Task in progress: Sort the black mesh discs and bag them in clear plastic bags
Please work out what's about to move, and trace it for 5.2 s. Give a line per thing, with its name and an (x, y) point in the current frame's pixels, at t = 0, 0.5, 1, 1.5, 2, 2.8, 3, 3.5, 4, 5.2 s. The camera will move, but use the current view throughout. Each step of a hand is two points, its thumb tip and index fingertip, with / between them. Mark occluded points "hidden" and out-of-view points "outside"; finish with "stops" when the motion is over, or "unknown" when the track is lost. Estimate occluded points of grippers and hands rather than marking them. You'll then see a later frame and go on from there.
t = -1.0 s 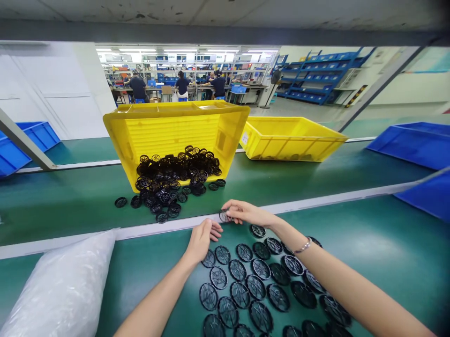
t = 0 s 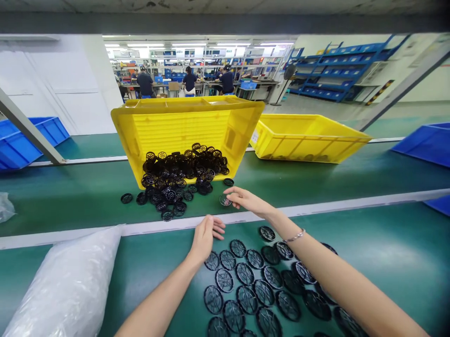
black mesh disc: (226, 199) (213, 254) stops
black mesh disc: (228, 182) (228, 182) (232, 186) (240, 242) (239, 242) (239, 242) (239, 242) (239, 242) hidden hidden
black mesh disc: hidden hidden hidden hidden (182, 205) (205, 250) (201, 276) stops
black mesh disc: hidden hidden hidden hidden hidden (188, 197) (188, 197) (191, 210) (195, 260) (195, 260)
black mesh disc: hidden hidden hidden hidden hidden hidden (177, 214) (177, 214) (178, 214) (179, 245)
left hand: (211, 215)/(221, 224) (200, 210)/(209, 217) (202, 210)/(211, 218) (203, 211)/(212, 219) (205, 218)/(215, 230) (183, 211)/(193, 217) (196, 218)/(204, 229) (175, 221)/(187, 231) (160, 219)/(172, 226) (151, 221)/(164, 227)
right hand: (226, 196)/(223, 195) (224, 208)/(223, 208) (231, 187)/(230, 192) (239, 239)/(233, 235) (181, 207)/(183, 206) (211, 250)/(210, 246) (205, 213)/(206, 217) (192, 206)/(191, 207) (182, 219)/(179, 214) (181, 237)/(178, 237)

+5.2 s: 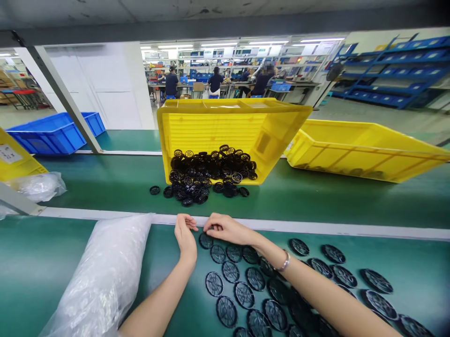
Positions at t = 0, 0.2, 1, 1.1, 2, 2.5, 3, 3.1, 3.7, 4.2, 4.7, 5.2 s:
clear plastic bag: hidden hidden hidden hidden hidden hidden hidden hidden hidden hidden (173, 303) outside
large pack of clear plastic bags: (107, 274) (107, 274) (107, 274) (107, 274) (107, 274) (107, 274) (107, 274) (107, 274) (107, 274) (99, 281) (126, 227) (125, 244)
black mesh disc: hidden hidden hidden hidden (220, 188) (221, 195) (257, 243) (257, 244) hidden hidden hidden hidden
left hand: (181, 213)/(192, 221) (181, 213)/(192, 220) (183, 213)/(194, 221) (183, 213)/(194, 220) (213, 223)/(225, 230) (209, 219)/(224, 233) (211, 219)/(222, 233) (209, 219)/(221, 233) outside outside (129, 253)/(128, 226) outside
right hand: (208, 233)/(205, 233) (207, 220)/(205, 223) (218, 226)/(215, 227) (209, 206)/(205, 203) (220, 209)/(219, 211) (220, 202)/(220, 195) (267, 246)/(259, 239) (292, 251)/(282, 244) outside outside (199, 293)/(203, 298) outside

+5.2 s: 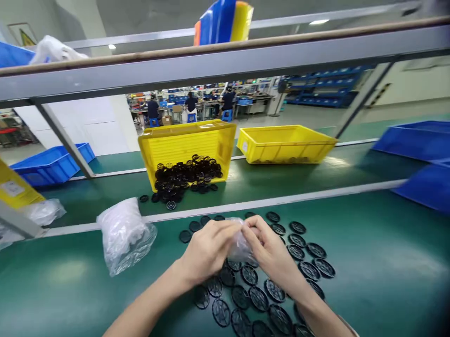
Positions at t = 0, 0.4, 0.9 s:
clear plastic bag: (241, 243) (279, 246) (261, 225)
left hand: (232, 239)/(240, 227) (287, 259)/(278, 224) (228, 210)/(233, 208)
right hand: (243, 227)/(245, 234) (297, 231)/(293, 240) (298, 238)/(290, 238)

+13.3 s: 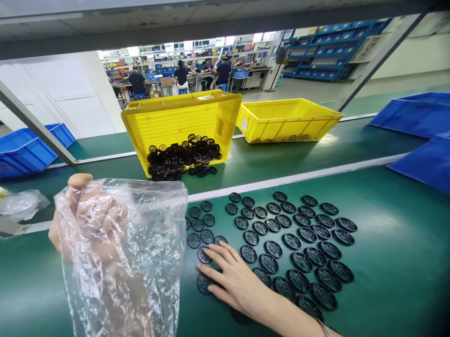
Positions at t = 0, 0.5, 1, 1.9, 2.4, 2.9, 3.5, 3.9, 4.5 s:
clear plastic bag: hidden hidden (126, 252) (122, 248) (120, 246) (200, 232) (441, 160) (279, 160) (242, 204)
right hand: (207, 287)/(199, 268) (213, 291)/(202, 276) (216, 255)/(207, 241) (210, 227)/(202, 217) (194, 227)/(186, 216) (248, 213)/(235, 205) (351, 191)/(337, 159) outside outside/(342, 329)

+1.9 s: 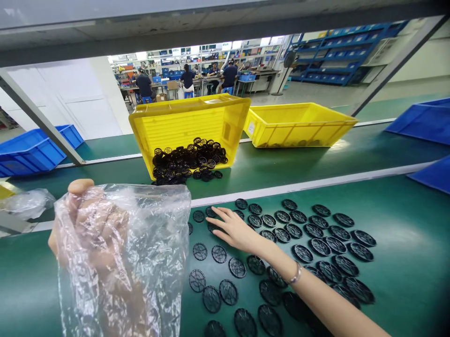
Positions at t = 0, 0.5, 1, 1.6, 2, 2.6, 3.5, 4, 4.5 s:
clear plastic bag: (126, 258) (124, 256) (209, 246) outside (295, 171) (254, 217) (235, 210) (240, 213) (239, 215)
small stack of black mesh discs: hidden hidden hidden outside outside outside outside (355, 330) (325, 321)
right hand: (215, 235)/(207, 224) (198, 235)/(190, 223) (259, 226)/(245, 216) (380, 209)/(363, 172) outside outside (354, 335)/(349, 319) (339, 323)/(326, 295) (317, 319)/(306, 297)

